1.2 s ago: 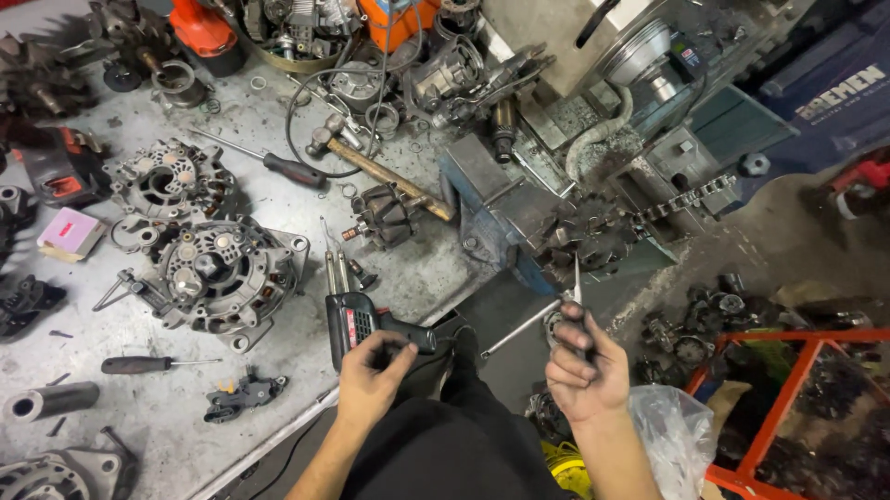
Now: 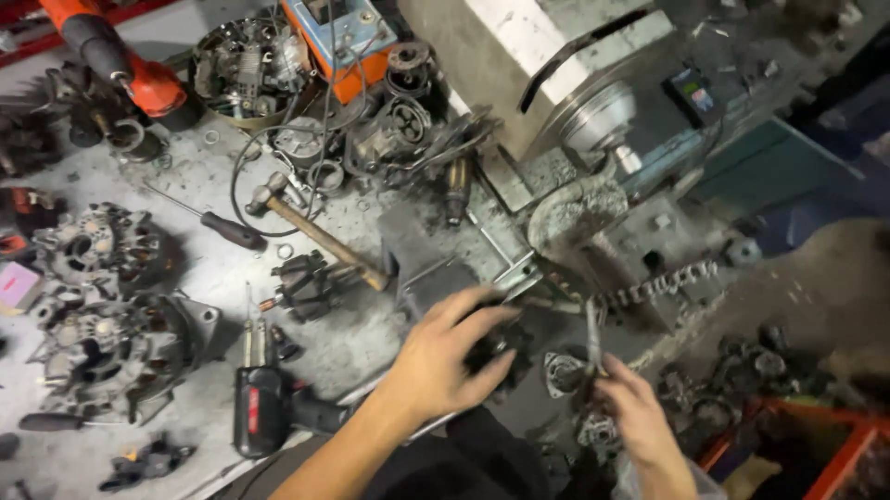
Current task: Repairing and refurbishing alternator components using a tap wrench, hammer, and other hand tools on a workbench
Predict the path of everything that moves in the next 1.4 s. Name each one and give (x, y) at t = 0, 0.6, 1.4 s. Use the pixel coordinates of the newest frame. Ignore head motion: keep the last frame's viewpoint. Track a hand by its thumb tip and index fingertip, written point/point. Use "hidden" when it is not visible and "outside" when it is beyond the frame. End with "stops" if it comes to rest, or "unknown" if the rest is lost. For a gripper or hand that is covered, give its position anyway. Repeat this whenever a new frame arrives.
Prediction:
pointed metal scraper blade: (595, 347) (504, 258) hidden
steel vise handle bar: (373, 387) (373, 387) (494, 391)
left hand: (511, 355)/(513, 314) (440, 365)/(414, 350) (491, 403)/(479, 397)
right hand: (606, 385)/(604, 367) (495, 264)/(486, 247) (477, 346)/(458, 308)

